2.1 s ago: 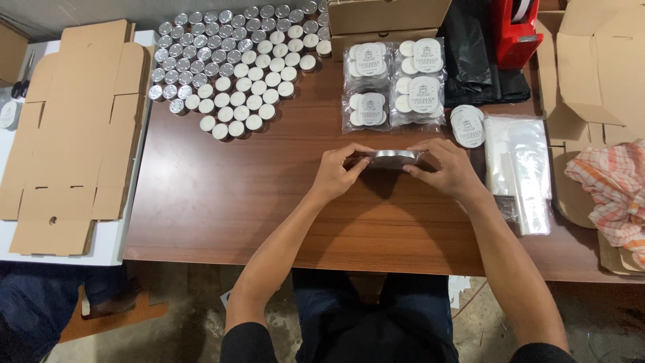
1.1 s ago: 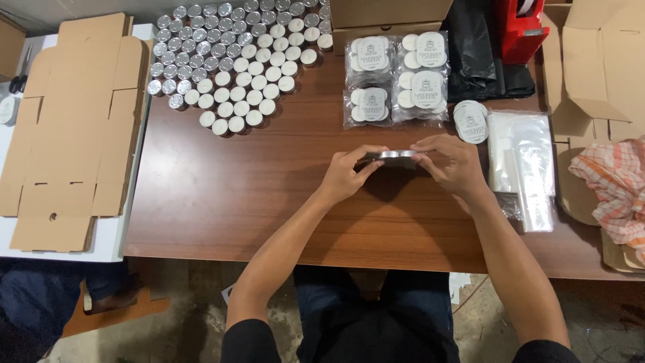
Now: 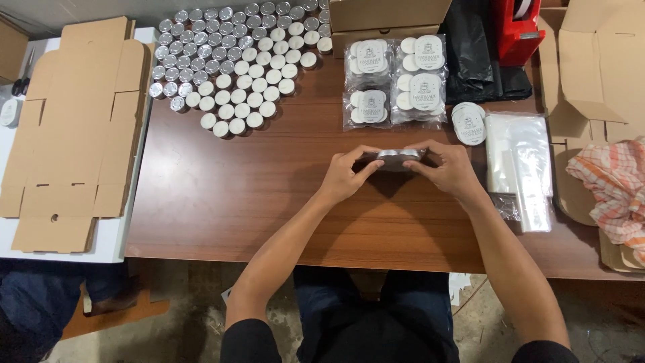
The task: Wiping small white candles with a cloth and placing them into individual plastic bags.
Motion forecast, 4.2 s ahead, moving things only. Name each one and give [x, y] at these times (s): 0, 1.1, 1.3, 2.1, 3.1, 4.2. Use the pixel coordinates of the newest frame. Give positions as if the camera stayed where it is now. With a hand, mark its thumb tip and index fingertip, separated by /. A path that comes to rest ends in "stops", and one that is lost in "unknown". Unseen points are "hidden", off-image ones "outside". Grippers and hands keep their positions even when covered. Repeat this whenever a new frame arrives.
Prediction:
clear labelled bag of white candles: [397, 156] [383, 152] [376, 144] stops
small strip of clear tape: hidden hidden hidden [533, 28] [529, 36] [526, 48]
left hand: [381, 163]/[385, 153] [380, 156]/[376, 148] [373, 147]/[369, 141] [378, 148]/[375, 147] [377, 145]/[373, 144] [377, 145]/[374, 141]
right hand: [404, 164]/[405, 151] [410, 147]/[413, 136] [443, 127]/[444, 123] [535, 27]/[532, 25] [535, 32]/[534, 42] [534, 41]/[533, 45]

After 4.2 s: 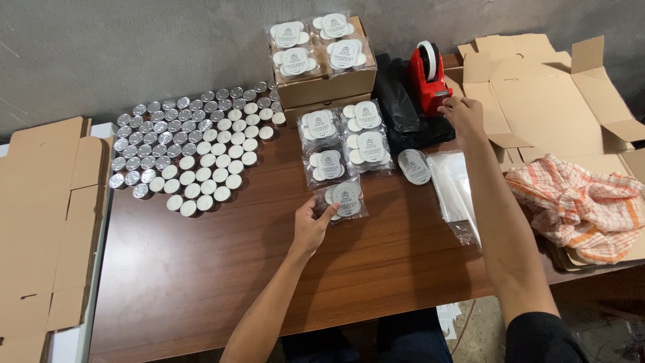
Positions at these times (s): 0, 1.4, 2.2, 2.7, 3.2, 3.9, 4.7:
clear labelled bag of white candles: [342, 200] [357, 216] [366, 219] [363, 224] [361, 217] [353, 208] [325, 166]
small strip of clear tape: [441, 104] [368, 201] [364, 209] hidden hidden hidden hidden
left hand: [341, 202]/[338, 198] [354, 221]/[354, 217] [358, 227]/[361, 224] [360, 233]/[365, 228] [351, 225]/[352, 214] [345, 209]/[338, 201] [318, 166]/[311, 163]
right hand: [445, 99]/[446, 101] [391, 194]/[369, 207] [374, 205]/[360, 213] [363, 223]/[360, 199] [365, 230]/[357, 209] [360, 207]/[363, 194] [362, 204]/[361, 196]

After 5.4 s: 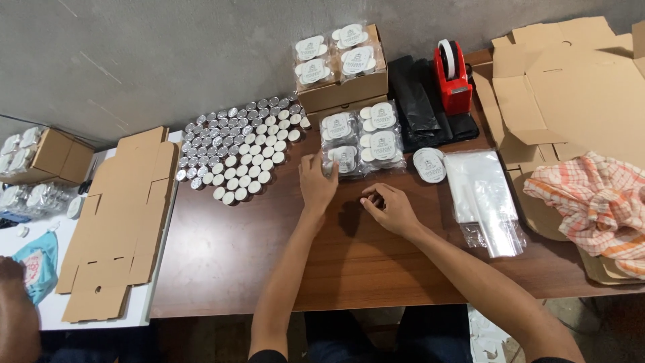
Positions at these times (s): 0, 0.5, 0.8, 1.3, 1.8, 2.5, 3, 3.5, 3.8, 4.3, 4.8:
orange and white checked cloth: [593, 204] [593, 204] [593, 204] [593, 204] [593, 204] [593, 204] [564, 222] [526, 246] [495, 266] [511, 263] [527, 258]
small white tealight candle: [278, 157] [278, 157] [278, 157] [278, 157] [278, 157] [278, 157] [278, 157] [278, 157] [278, 157] [279, 160] [332, 185]
left hand: [336, 164]/[322, 153] [350, 174]/[344, 163] [356, 179]/[346, 164] [351, 187]/[343, 170] [350, 196]/[348, 183] [339, 193]/[342, 188] [336, 195]/[340, 187] [301, 181]/[299, 174] [277, 172]/[268, 169] [285, 164]/[273, 168] [335, 196]/[325, 183]
right hand: [363, 200]/[364, 194] [362, 201]/[363, 195] [362, 200]/[362, 195] [362, 198]/[366, 192] [390, 209]/[392, 201] outside/[643, 224] unknown

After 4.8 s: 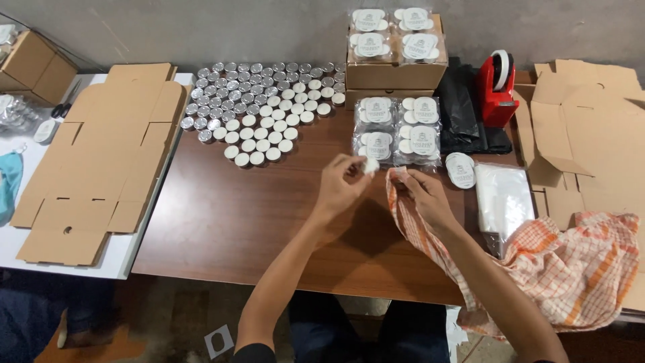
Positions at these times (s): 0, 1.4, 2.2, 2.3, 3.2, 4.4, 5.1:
orange and white checked cloth: [554, 270] [550, 253] [543, 251] stops
small white tealight candle: [370, 165] [385, 187] stops
left hand: [372, 177]/[365, 161] [387, 197]/[384, 178] stops
right hand: [403, 172]/[391, 175] [396, 190]/[391, 186] [396, 195]/[392, 188] [396, 196]/[393, 191] [391, 197]/[393, 190] [399, 194]/[396, 185] [395, 195]/[395, 185]

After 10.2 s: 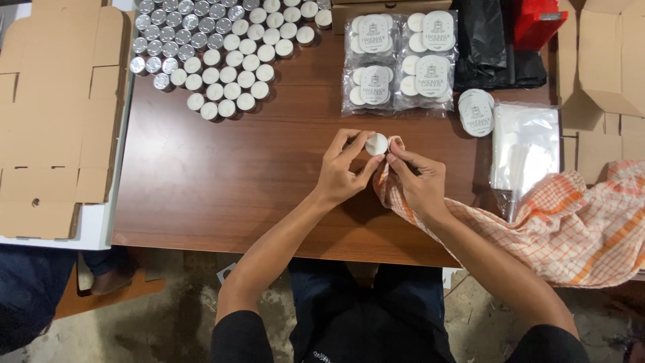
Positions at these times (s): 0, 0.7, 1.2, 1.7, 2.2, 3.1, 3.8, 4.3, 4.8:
orange and white checked cloth: [566, 228] [571, 229] [572, 231] [571, 231] [571, 233] [572, 233] [575, 237] [574, 242] [537, 241]
small white tealight candle: [376, 144] [380, 148] [377, 144] [379, 147] [378, 148] [387, 154] [346, 128] [363, 143] [364, 143]
left hand: [379, 153]/[373, 130] [383, 158]/[376, 135] [381, 154]/[373, 132] [382, 155]/[374, 132] [381, 156]/[374, 133] [387, 164]/[382, 142] [353, 137]/[342, 119] [370, 153]/[359, 134] [279, 99]/[263, 94]
right hand: [386, 158]/[389, 146] [389, 156]/[392, 144] [388, 159]/[393, 149] [389, 157]/[394, 147] [389, 158]/[393, 148] [402, 151]/[393, 144] [399, 159]/[396, 155] [419, 141]/[425, 129] [424, 136]/[431, 126]

